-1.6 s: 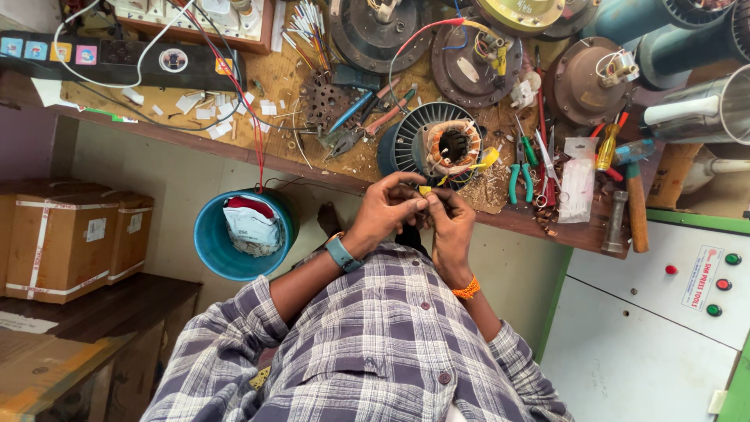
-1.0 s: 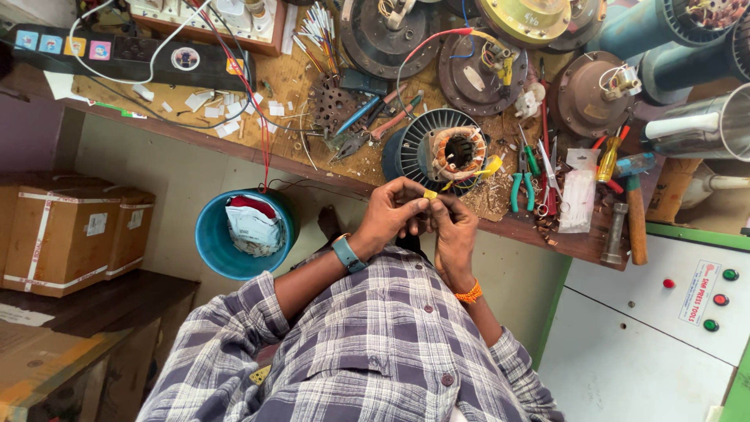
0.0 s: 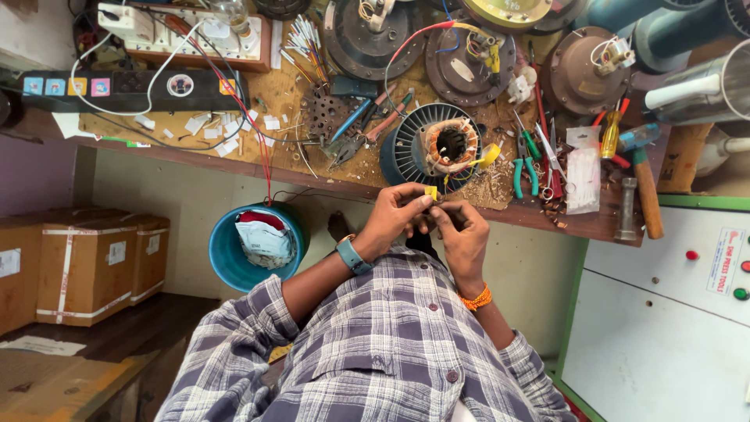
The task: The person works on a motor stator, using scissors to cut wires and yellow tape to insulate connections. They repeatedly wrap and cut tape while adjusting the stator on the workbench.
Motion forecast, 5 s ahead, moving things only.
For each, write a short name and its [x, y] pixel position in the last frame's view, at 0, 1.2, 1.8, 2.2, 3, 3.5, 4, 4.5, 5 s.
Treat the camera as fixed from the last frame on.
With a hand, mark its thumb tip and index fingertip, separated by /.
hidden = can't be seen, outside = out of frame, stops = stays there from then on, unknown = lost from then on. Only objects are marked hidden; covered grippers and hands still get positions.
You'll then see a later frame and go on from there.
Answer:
stator lead wire with yellow tape: [431, 192] [447, 200] [446, 200] [445, 199] [446, 198] stops
right hand: [435, 210]/[438, 209] [446, 207]/[449, 200] [451, 208]/[448, 203] [446, 207]/[443, 207] [446, 210]/[445, 211] [454, 209]/[436, 215] [442, 223]/[455, 207] [444, 212]/[436, 209] [482, 215]/[476, 206]

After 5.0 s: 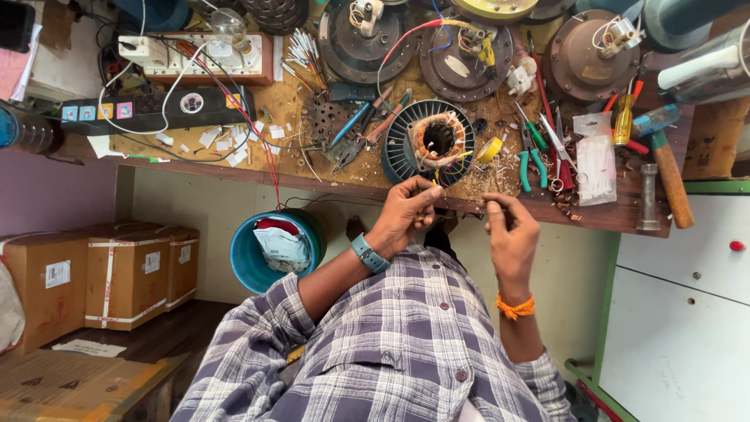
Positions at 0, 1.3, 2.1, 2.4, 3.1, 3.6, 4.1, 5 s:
stator lead wire with yellow tape: [436, 183] [444, 182] [408, 178] [405, 165] stops
red test lead wires: [272, 168] [272, 168] [272, 168] [272, 168] [272, 168] [272, 168] [262, 185] [359, 253]
left hand: [436, 188]/[434, 193] [432, 187]/[442, 186] [388, 183]/[401, 180] [354, 178]/[370, 177] [355, 211]/[361, 215] [355, 265]/[355, 265] [275, 200]/[261, 183] [324, 231]/[339, 241]
right hand: [487, 205]/[480, 196] [449, 204]/[443, 201] [471, 204]/[459, 209] [468, 247]/[458, 248] [487, 295]/[480, 291] [496, 285]/[486, 285] [500, 278]/[497, 270] [554, 277]/[538, 256]

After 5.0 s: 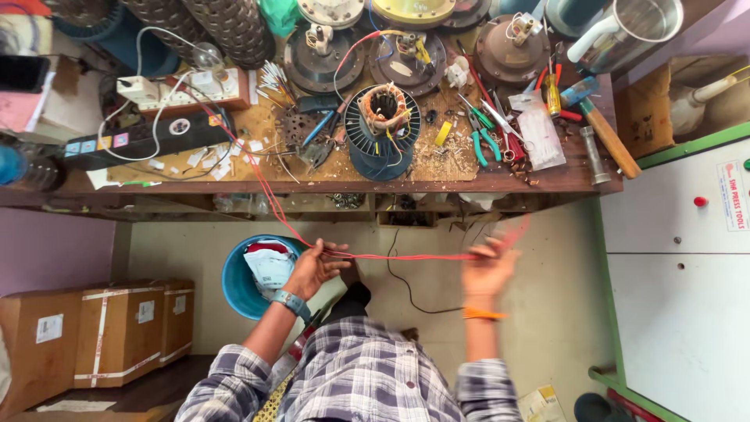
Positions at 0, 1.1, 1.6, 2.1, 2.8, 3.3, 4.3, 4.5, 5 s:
red test lead wires: [352, 256] [295, 243] [291, 211] [288, 183] [460, 236] [440, 229] [407, 245] [406, 241] [405, 250]
left hand: [318, 239]/[333, 248] [263, 223]/[251, 225] [213, 96]/[210, 84] [228, 99]/[228, 100] [446, 231]/[457, 224] [435, 220]/[443, 216] [363, 225]/[365, 223] [362, 222]/[364, 219] [360, 220]/[363, 220]

